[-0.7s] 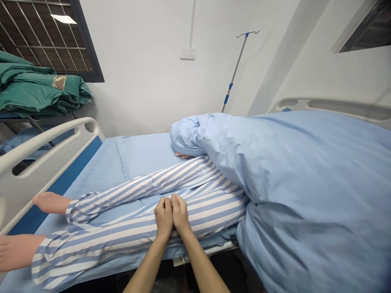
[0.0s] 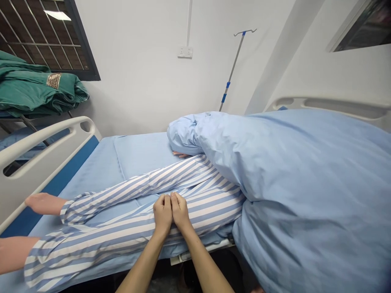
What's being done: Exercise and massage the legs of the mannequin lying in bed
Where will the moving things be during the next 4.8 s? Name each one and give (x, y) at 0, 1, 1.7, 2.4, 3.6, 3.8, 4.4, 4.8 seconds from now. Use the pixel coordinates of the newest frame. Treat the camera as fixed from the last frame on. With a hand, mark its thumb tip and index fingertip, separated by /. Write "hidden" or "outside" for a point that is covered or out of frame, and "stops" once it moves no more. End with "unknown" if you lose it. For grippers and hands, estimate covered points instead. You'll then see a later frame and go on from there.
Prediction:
left hand: (169, 195)/(169, 205) (176, 191)/(177, 202) (183, 194)/(183, 204) (188, 190)/(189, 200) (203, 186)/(203, 196) (207, 186)/(208, 196) (209, 187)/(211, 197) (215, 184)/(216, 194)
right hand: (173, 193)/(173, 203) (183, 190)/(183, 201) (187, 190)/(187, 201) (191, 189)/(190, 197) (208, 185)/(207, 194) (214, 184)/(212, 193) (215, 183)/(215, 193) (223, 180)/(222, 189)

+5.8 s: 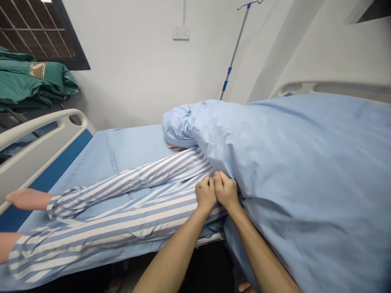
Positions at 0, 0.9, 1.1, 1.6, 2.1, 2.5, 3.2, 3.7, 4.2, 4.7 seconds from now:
left hand: (211, 178)/(213, 188) (71, 214)/(71, 223) (73, 220)/(77, 223) (73, 218)/(78, 217) (67, 221)/(74, 222) (68, 220)/(73, 221) (59, 218)/(64, 226) (41, 225)/(56, 226) (41, 217)/(46, 227) (46, 219)/(52, 228)
right hand: (215, 175)/(216, 184) (215, 178)/(216, 187) (212, 178)/(213, 186) (112, 192)/(118, 202) (60, 223)/(63, 229) (57, 222)/(61, 230) (58, 220)/(61, 231) (38, 217)/(39, 228) (49, 215)/(47, 226) (49, 215)/(48, 226)

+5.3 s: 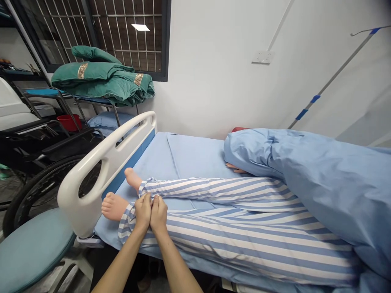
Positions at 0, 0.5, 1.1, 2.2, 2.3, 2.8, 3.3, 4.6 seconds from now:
left hand: (150, 194)/(149, 204) (152, 197)/(153, 206) (152, 194)/(153, 203) (160, 195)/(158, 206) (160, 195)/(159, 206) (160, 199)/(162, 208) (165, 198)/(165, 208) (172, 200)/(172, 209)
right hand: (157, 197)/(152, 204) (156, 199)/(153, 205) (159, 200)/(155, 209) (165, 201)/(160, 209) (166, 201)/(162, 210) (165, 201)/(162, 210) (170, 203)/(168, 211) (176, 204)/(173, 211)

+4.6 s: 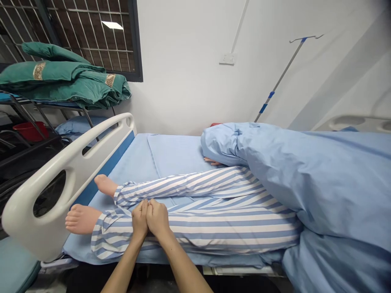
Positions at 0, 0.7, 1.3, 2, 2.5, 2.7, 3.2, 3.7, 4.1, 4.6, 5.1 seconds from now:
left hand: (147, 201)/(148, 210) (154, 199)/(154, 211) (156, 200)/(155, 212) (158, 202)/(157, 213) (161, 200)/(161, 212) (162, 200)/(162, 212) (166, 200)/(165, 212) (169, 201)/(168, 212) (174, 200)/(173, 212) (177, 202)/(176, 213) (186, 201)/(185, 212)
right hand: (152, 204)/(149, 212) (160, 204)/(159, 212) (161, 204)/(160, 214) (163, 204)/(162, 213) (169, 204)/(167, 211) (168, 203)/(167, 211) (172, 204)/(171, 212) (173, 203)/(173, 211) (179, 203)/(179, 211) (182, 202)/(181, 209) (191, 204)/(191, 212)

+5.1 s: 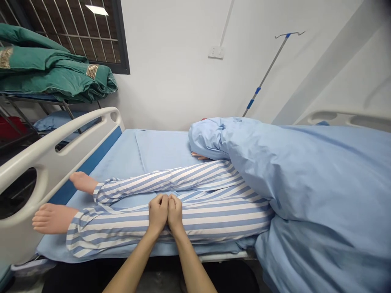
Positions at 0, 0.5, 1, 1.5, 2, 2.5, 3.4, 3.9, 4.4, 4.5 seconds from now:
left hand: (164, 196)/(162, 207) (166, 198)/(165, 209) (175, 197)/(174, 208) (178, 201)/(176, 212) (189, 198)/(189, 209) (193, 196)/(192, 207) (204, 197)/(204, 207) (206, 198)/(205, 208) (211, 196)/(211, 207) (211, 196)/(211, 207)
right hand: (169, 198)/(169, 205) (172, 202)/(171, 209) (181, 200)/(181, 207) (185, 203)/(184, 210) (195, 200)/(196, 206) (201, 202)/(200, 208) (211, 200)/(211, 207) (213, 200)/(213, 207) (219, 199)/(219, 205) (218, 197)/(218, 204)

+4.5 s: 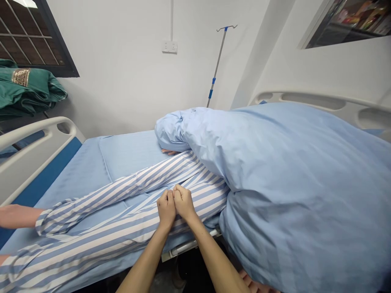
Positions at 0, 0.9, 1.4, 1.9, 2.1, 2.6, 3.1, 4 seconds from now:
left hand: (170, 191)/(171, 201) (176, 185)/(179, 194) (185, 179)/(187, 189) (187, 182)/(189, 190) (191, 179)/(194, 188) (195, 180)/(198, 188) (200, 178)/(205, 182) (115, 194)/(120, 197)
right hand: (176, 190)/(176, 197) (182, 185)/(183, 191) (193, 183)/(193, 189) (194, 181)/(194, 187) (198, 181)/(199, 187) (202, 178)/(202, 183) (207, 175)/(207, 180) (207, 178)/(207, 182)

